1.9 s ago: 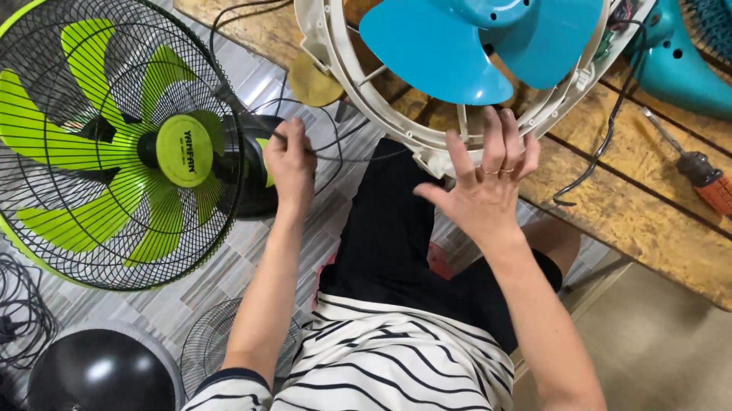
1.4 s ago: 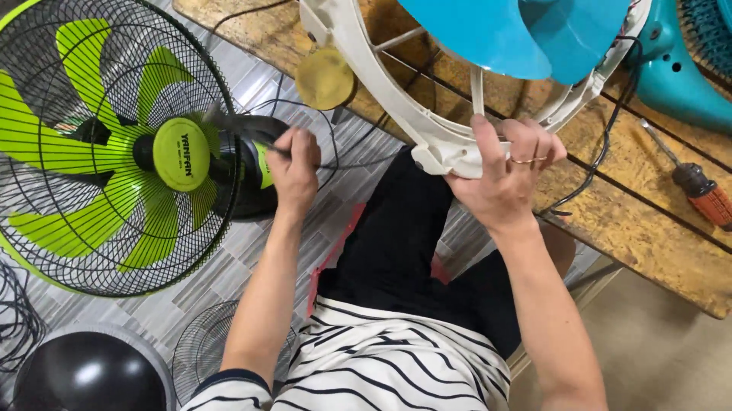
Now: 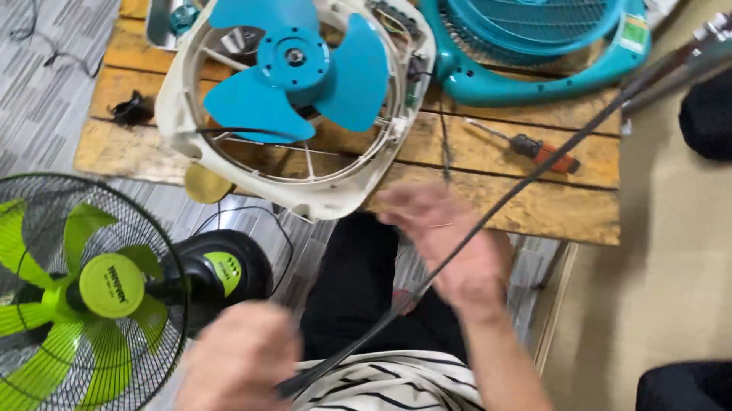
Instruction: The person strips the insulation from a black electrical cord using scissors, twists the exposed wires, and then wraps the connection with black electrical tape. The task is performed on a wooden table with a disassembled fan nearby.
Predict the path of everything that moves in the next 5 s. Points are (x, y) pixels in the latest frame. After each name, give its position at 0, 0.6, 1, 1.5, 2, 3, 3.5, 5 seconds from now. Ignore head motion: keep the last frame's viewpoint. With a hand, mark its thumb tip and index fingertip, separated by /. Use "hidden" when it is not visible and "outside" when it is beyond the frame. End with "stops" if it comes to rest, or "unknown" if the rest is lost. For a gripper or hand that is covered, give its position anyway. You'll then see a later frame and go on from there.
black electrical cord: (417, 295) (545, 291) (568, 178) (582, 187) (507, 199) (505, 189) (510, 187) (498, 193)
left hand: (288, 404)/(282, 396) (500, 298)/(497, 308) (506, 266)/(497, 279) (514, 251)/(502, 263) (511, 246)/(493, 251) (484, 169)/(480, 159) (490, 136)/(498, 130) (481, 146)/(487, 140)
right hand: (458, 284)/(422, 185) (600, 202)/(612, 165) (521, 150)/(503, 149) (538, 156)/(530, 141) (546, 158)/(533, 160) (547, 153)/(534, 154) (553, 156)/(541, 153) (544, 160)/(534, 153)

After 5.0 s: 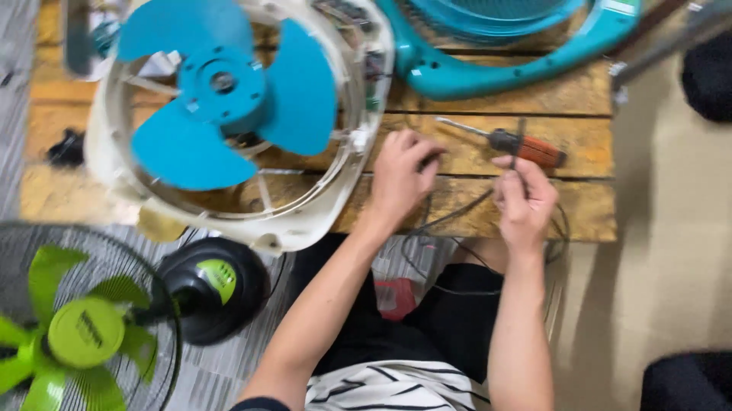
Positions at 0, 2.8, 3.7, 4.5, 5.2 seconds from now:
black electrical cord: (462, 210) (480, 221) (473, 297) (470, 297) (461, 309)
left hand: (437, 157)/(441, 152) (177, 153)/(171, 167) (438, 276)/(443, 277) (452, 288)/(457, 297) (457, 287)/(459, 301)
right hand: (508, 167)/(496, 160) (502, 211)/(495, 206) (464, 294)/(457, 306) (464, 293)/(459, 317) (453, 298)/(452, 310)

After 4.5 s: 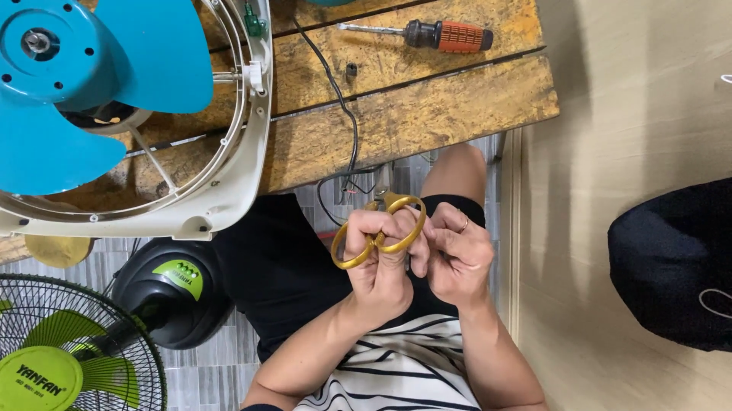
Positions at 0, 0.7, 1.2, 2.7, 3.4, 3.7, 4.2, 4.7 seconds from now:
black electrical cord: (421, 237) (415, 252) (369, 238) (320, 215) (368, 185) (380, 190) (396, 206) (399, 229)
gold-handled scissors: (381, 211) (383, 213) (433, 225) (490, 204) (455, 222) (435, 219) (432, 219) (435, 243)
left hand: (392, 237)/(404, 244) (399, 234)/(407, 247) (478, 257)/(481, 254) (294, 174)/(303, 175) (371, 182)/(379, 181) (383, 188)/(390, 190) (406, 209)/(399, 226) (395, 212)/(395, 238)
right hand: (416, 233)/(419, 258) (407, 241)/(411, 253) (438, 242)/(434, 234) (489, 242)/(477, 190) (442, 260)/(444, 196) (414, 287)/(430, 198) (413, 263)/(422, 198) (422, 255)/(435, 211)

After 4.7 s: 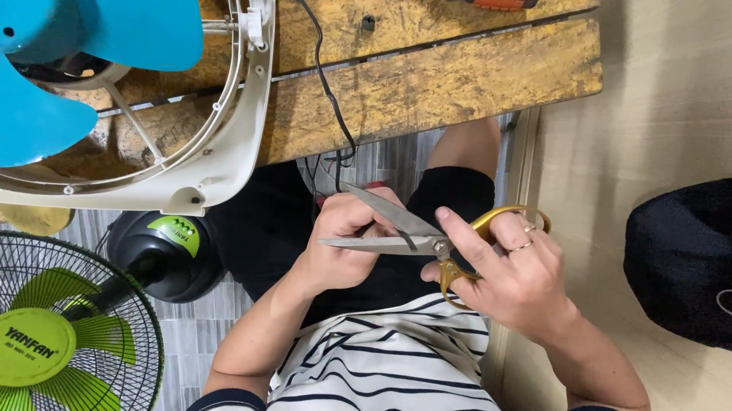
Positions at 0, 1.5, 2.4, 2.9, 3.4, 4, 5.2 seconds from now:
black electrical cord: (403, 234) (402, 229) (397, 223) (413, 225) (406, 200) (395, 169) (395, 158)
gold-handled scissors: (441, 247) (443, 243) (444, 230) (443, 234) (441, 220) (405, 197) (441, 193)
left hand: (399, 215)/(397, 244) (400, 231)/(404, 230) (403, 220)/(418, 227) (413, 232)/(409, 230) (441, 234)/(388, 225) (374, 135)/(395, 190) (370, 135)/(377, 191)
right hand: (426, 257)/(444, 211) (419, 270)/(444, 205) (422, 276)/(439, 192) (414, 299)/(436, 200) (435, 257)/(416, 219) (392, 243)/(391, 188) (411, 227)/(442, 170)

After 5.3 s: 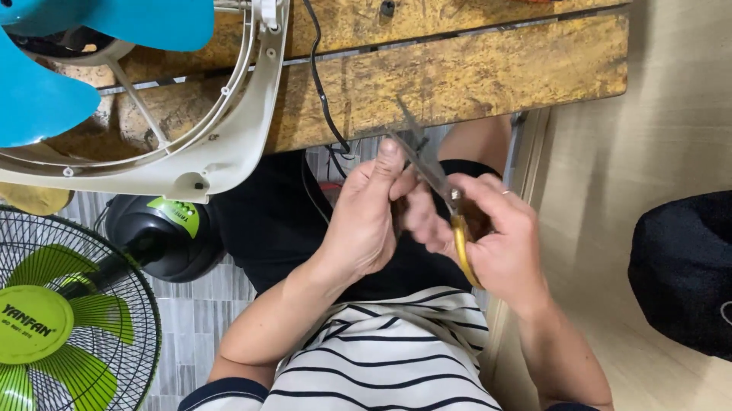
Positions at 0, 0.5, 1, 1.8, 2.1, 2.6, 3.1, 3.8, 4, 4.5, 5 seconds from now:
black electrical cord: (406, 163) (402, 168) (412, 179) (415, 188) (404, 191) (394, 166) (385, 156) (351, 155) (364, 156) (389, 168) (408, 198)
gold-handled scissors: (453, 198) (445, 211) (451, 224) (450, 215) (439, 218) (413, 208) (407, 198) (442, 94) (434, 64) (419, 62) (419, 62)
left hand: (384, 137)/(388, 198) (380, 136)/(384, 202) (410, 179)/(426, 192) (412, 186)/(414, 219) (426, 199)/(417, 233) (373, 146)/(386, 195) (365, 136)/(383, 177) (324, 153)/(360, 188) (348, 164)/(376, 159) (370, 174)/(395, 176) (397, 203)/(418, 199)
right hand: (417, 230)/(446, 179) (454, 248)/(430, 215) (438, 279)/(436, 211) (450, 285)/(431, 192) (448, 280)/(418, 207) (404, 256)/(392, 200) (398, 242)/(390, 189) (418, 130)/(448, 84) (440, 114)/(463, 52) (404, 162)/(398, 142) (423, 191)/(420, 192)

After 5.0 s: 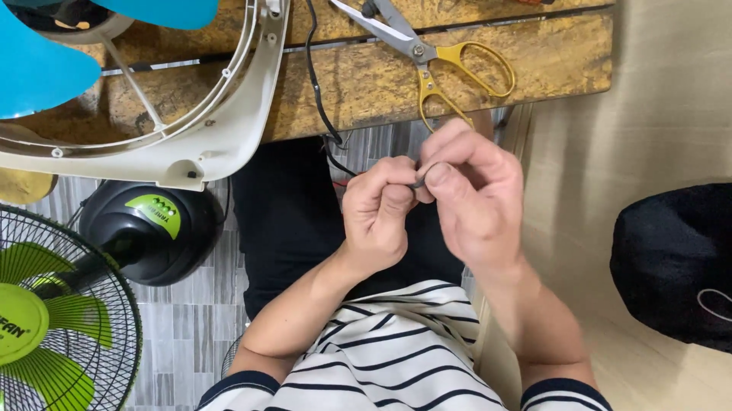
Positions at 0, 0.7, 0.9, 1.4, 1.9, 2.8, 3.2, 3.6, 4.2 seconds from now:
black electrical cord: (416, 185) (475, 200) (462, 205) (436, 206) (431, 210) (431, 199) (373, 167) (389, 146) (401, 143)
gold-handled scissors: (421, 54) (421, 54) (421, 54) (421, 54) (421, 54) (421, 54) (417, 60) (464, 84) (466, 131)
left hand: (406, 189)/(423, 187) (468, 197)/(476, 197) (459, 188)/(467, 194) (428, 194)/(433, 200) (435, 216)/(428, 196) (422, 185)/(433, 203) (357, 149)/(381, 166) (377, 128)/(397, 151) (404, 59)/(419, 91)
right hand: (432, 177)/(428, 178) (479, 200)/(479, 206) (469, 203)/(472, 207) (450, 199)/(443, 204) (446, 205)/(443, 208) (459, 181)/(456, 188) (437, 121)/(449, 69) (468, 162)/(482, 93) (440, 167)/(455, 128)

